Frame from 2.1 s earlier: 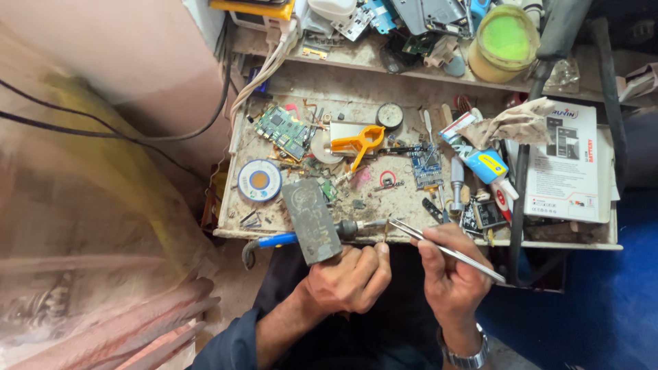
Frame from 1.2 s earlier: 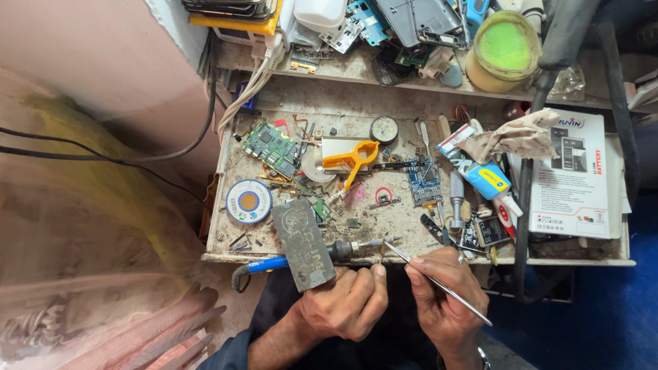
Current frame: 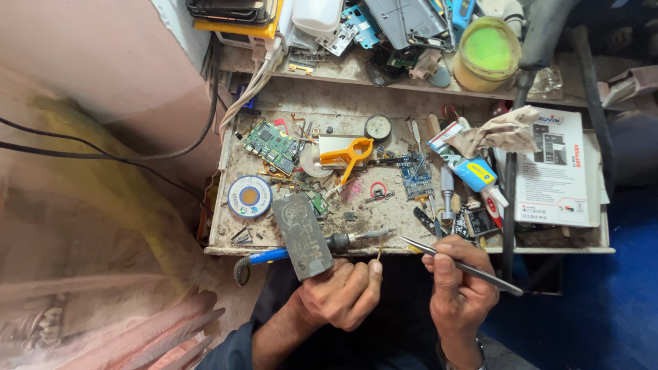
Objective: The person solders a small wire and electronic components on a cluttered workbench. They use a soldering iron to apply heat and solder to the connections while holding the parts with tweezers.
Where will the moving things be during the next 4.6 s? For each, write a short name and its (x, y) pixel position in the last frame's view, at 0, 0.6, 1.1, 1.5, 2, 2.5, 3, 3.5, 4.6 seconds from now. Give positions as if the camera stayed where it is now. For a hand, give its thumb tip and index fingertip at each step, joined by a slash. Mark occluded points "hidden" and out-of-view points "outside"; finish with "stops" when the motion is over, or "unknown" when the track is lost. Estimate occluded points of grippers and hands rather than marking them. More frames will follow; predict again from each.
metal tweezers: (462, 266) outside hidden hidden hidden outside outside outside outside
thin gold flex cable strip: (379, 251) outside hidden hidden hidden outside outside outside outside
left hand: (371, 267)/(375, 262) outside unknown
right hand: (439, 256)/(442, 247) outside unknown

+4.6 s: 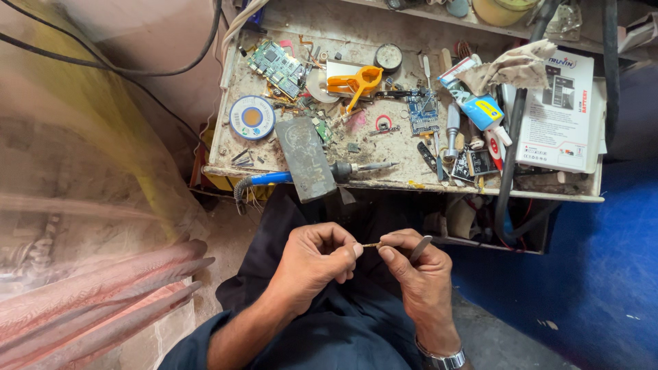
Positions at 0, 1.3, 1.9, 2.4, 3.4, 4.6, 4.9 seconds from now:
metal tweezers: (415, 254) (430, 251) (433, 251) (430, 259) (426, 267) (426, 261) (426, 260)
thin gold flex cable strip: (370, 245) (387, 247) (390, 248) (385, 256) stops
left hand: (359, 248)/(354, 254) (376, 252)/(374, 255) (378, 253)/(376, 254) (372, 261)/(368, 263) (363, 261)/(361, 266) (366, 262)/(362, 270) (370, 262)/(366, 267)
right hand: (384, 252)/(385, 240) (400, 254)/(400, 244) (407, 253)/(404, 246) (403, 259)/(400, 256) (393, 270)/(393, 259) (402, 257)/(394, 265) (402, 254)/(394, 260)

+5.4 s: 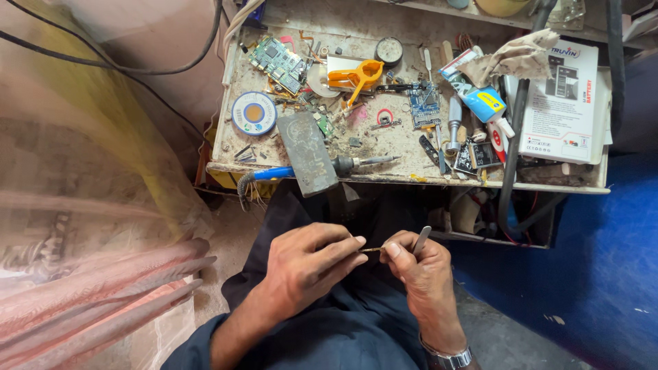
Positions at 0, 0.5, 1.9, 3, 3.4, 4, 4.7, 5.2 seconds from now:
metal tweezers: (417, 249) (414, 249) (418, 254) (420, 251) (435, 230) (461, 155) (473, 18) (442, 15)
thin gold flex cable strip: (372, 249) (368, 252) (367, 256) (373, 260) (372, 171) (391, 75) (393, 24) (383, 10)
left hand: (364, 259)/(360, 241) (342, 268)/(354, 250) (348, 262)/(355, 255) (362, 267)/(366, 263) (359, 193)/(365, 182) (377, 102)/(386, 88) (383, 46)/(387, 36) (374, 29)/(377, 21)
right hand: (390, 245)/(386, 253) (386, 246)/(383, 254) (386, 256)/(381, 254) (390, 251)/(382, 251) (408, 229)/(398, 225) (436, 155)/(424, 155) (485, 12)/(461, 26) (421, 10)/(424, 13)

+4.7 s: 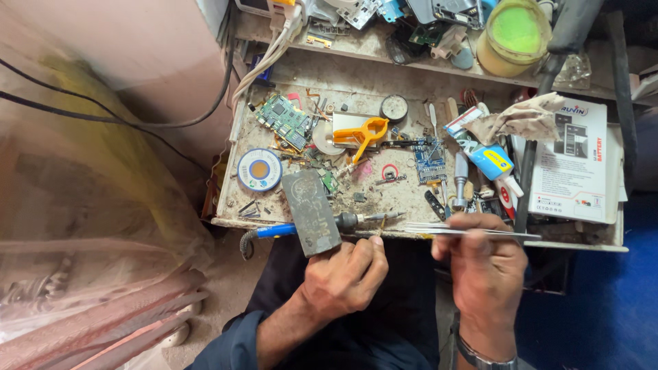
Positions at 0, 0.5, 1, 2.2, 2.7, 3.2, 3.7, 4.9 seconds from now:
metal tweezers: (468, 231) (436, 197) (431, 193) (431, 192) (429, 191) (431, 190) stops
thin gold flex cable strip: (382, 225) (374, 195) (370, 190) stops
left hand: (373, 246)/(376, 241) (364, 212)/(368, 209) (363, 207)/(365, 205) stops
right hand: (480, 236)/(455, 228) (415, 191)/(417, 188) (409, 187)/(412, 184) (409, 186)/(412, 183) (408, 185)/(409, 182) (410, 183)/(414, 180) (409, 184)/(412, 182) (417, 181)/(417, 180)

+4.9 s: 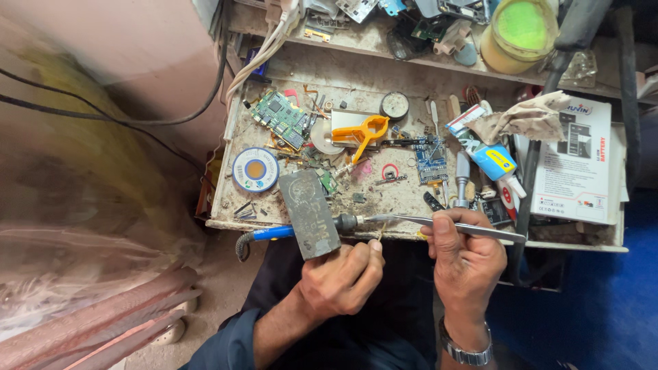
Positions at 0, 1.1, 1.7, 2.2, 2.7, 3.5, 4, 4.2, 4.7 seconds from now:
metal tweezers: (459, 226) (423, 337) (414, 351) (414, 351) (407, 341) (414, 333) (410, 331) (408, 330) (415, 320)
thin gold flex cable strip: (381, 230) (368, 359) outside outside (353, 369) (353, 356) (355, 356) (354, 354) (361, 321)
left hand: (375, 246)/(375, 246) outside outside outside outside outside outside outside (352, 346)/(350, 330)
right hand: (438, 220)/(437, 216) (400, 343)/(387, 324) (393, 357)/(377, 342) (384, 351)/(380, 348) (398, 346)/(370, 327) (400, 335)/(378, 321) (391, 332)/(374, 321) (382, 327)/(373, 323) (385, 313)/(381, 314)

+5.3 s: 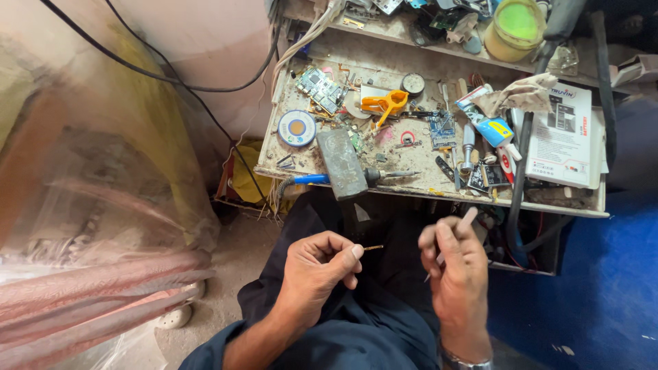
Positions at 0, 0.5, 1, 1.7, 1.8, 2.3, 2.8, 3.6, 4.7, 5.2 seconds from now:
metal tweezers: (452, 238) (456, 123) (442, 113) stops
thin gold flex cable strip: (373, 248) (365, 243) (353, 236) (283, 232) (282, 227) (272, 222) (251, 196) (272, 161) (270, 156) (270, 156)
grey rectangular block: (341, 163) (341, 163) (341, 163) (331, 139) (329, 124) (328, 86) stops
blue-handled soldering iron: (370, 177) (370, 177) (370, 177) (370, 177) (370, 177) (330, 171) (349, 213) (357, 175) (339, 167) (338, 167)
left hand: (357, 249)/(357, 256) (349, 242)/(347, 253) (336, 237)/(333, 249) (269, 236)/(271, 242) (270, 233)/(272, 239) (257, 226)/(259, 235) (236, 201)/(240, 209) (259, 154)/(261, 162) stops
right hand: (439, 227)/(435, 220) (450, 135)/(458, 114) (433, 116)/(453, 123) (323, 157)/(352, 128) (320, 139)/(350, 114) (324, 186)/(328, 150) (405, 207)/(404, 177) (376, 185)/(371, 167) (349, 170)/(351, 159) (348, 170)/(350, 157)

